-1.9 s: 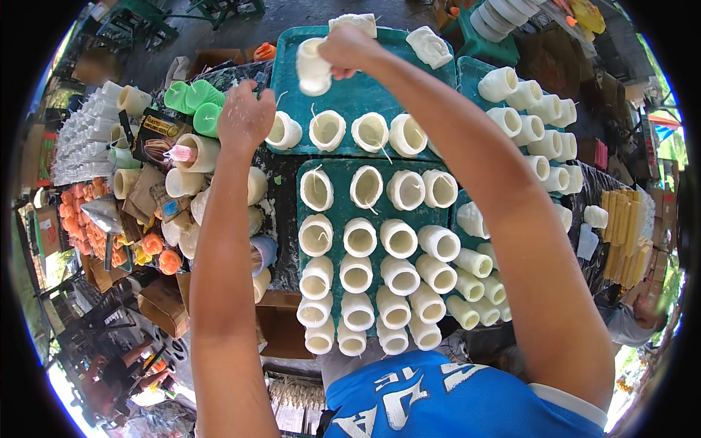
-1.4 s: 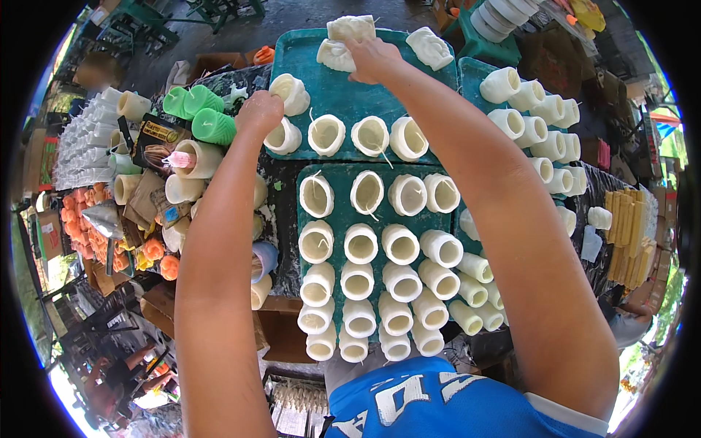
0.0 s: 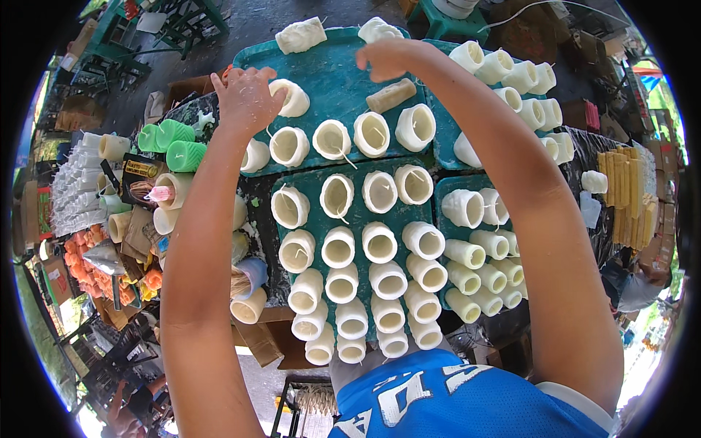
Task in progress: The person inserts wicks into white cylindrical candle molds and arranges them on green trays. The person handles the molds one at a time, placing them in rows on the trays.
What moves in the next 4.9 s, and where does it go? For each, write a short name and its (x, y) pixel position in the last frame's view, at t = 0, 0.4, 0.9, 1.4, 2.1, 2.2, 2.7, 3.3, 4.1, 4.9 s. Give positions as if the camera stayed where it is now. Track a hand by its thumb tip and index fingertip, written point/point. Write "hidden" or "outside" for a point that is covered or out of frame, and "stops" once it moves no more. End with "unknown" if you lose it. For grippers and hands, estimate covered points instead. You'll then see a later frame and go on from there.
white cylindrical candle mold: (300, 35) (300, 35) (300, 35) (300, 32) (310, 50) (316, 62) (334, 81) (340, 88) (331, 87) (337, 87)
white cylindrical candle mold: (379, 31) (379, 31) (378, 33) (402, 69) (422, 68) (422, 68) (422, 68) (422, 68) hidden (398, 82)
narrow tan candle mold: (391, 95) (377, 90) (356, 74) (356, 74) (342, 73) (343, 74) (361, 55) (367, 50) (373, 83) (374, 83)
left hand: (277, 90)/(264, 75) (276, 96)/(268, 83) (279, 86)/(268, 79) (306, 47)/(303, 21) (293, 31)/(295, 31) (305, 38)/(308, 38) (321, 71)/(322, 66) (327, 78)/(331, 69) (316, 72)/(318, 70) (333, 69)/(325, 66)
right hand: (377, 81)/(360, 73) (381, 97)/(375, 84) (374, 41)/(388, 18) (392, 74)/(406, 54) (356, 84)/(357, 73) (353, 83)/(356, 73) (369, 55)/(374, 40) (364, 43)/(368, 27) (376, 86)/(360, 69) (394, 100)/(391, 56)

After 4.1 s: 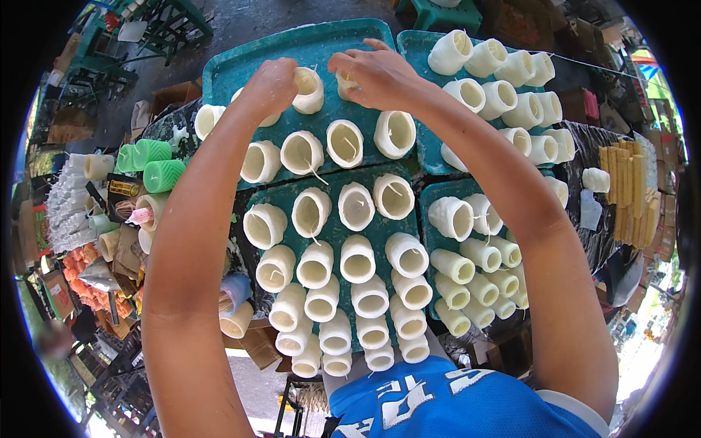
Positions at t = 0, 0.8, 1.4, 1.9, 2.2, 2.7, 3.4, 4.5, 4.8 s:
left hand: (289, 74)/(293, 72) (306, 70)/(300, 68) (305, 73)/(299, 71) (251, 138)/(252, 116) (235, 323)/(210, 286) (235, 377)/(273, 316) (249, 352)/(252, 344) outside unknown
right hand: (355, 86)/(336, 68) (376, 101)/(370, 51) (368, 105)/(376, 55) (396, 71)/(401, 45) (444, 132)/(456, 100) outside/(247, 426) (435, 337)/(440, 332) (432, 344)/(430, 345) (440, 331)/(438, 328)

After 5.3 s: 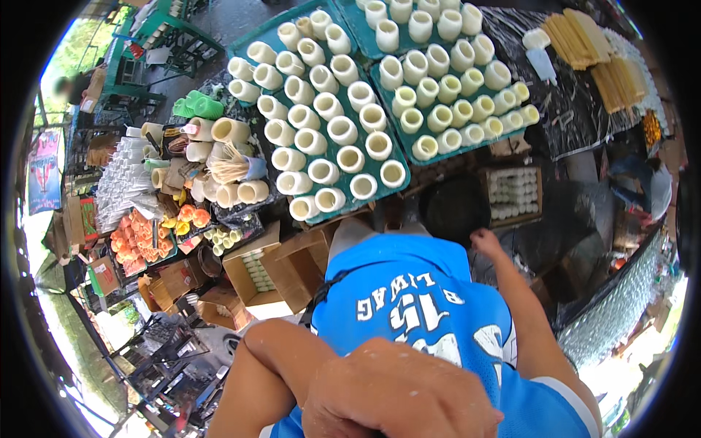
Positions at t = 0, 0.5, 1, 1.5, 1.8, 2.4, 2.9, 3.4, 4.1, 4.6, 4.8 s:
left hand: outside outside outside (173, 268)/(207, 259) unknown
right hand: (471, 235)/(471, 236) (472, 217)/(471, 218) (465, 213)/(465, 214) (458, 227)/(458, 230) (453, 234)/(452, 234) (458, 224)/(457, 225) (461, 210)/(459, 211) (462, 205)/(461, 207) (460, 220)/(461, 219) (457, 240)/(460, 239) (459, 245)/(462, 245)

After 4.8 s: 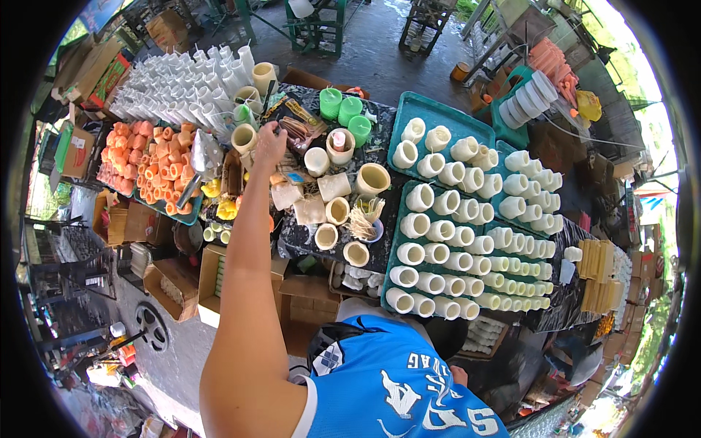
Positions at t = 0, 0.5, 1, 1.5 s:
left hand: (283, 130)/(272, 123) (277, 117)/(267, 108) (290, 123)/(284, 126) (285, 128)/(286, 125)
right hand: (452, 365)/(451, 364) (441, 385)/(440, 387) (440, 375)/(440, 375) (457, 370)/(456, 369)

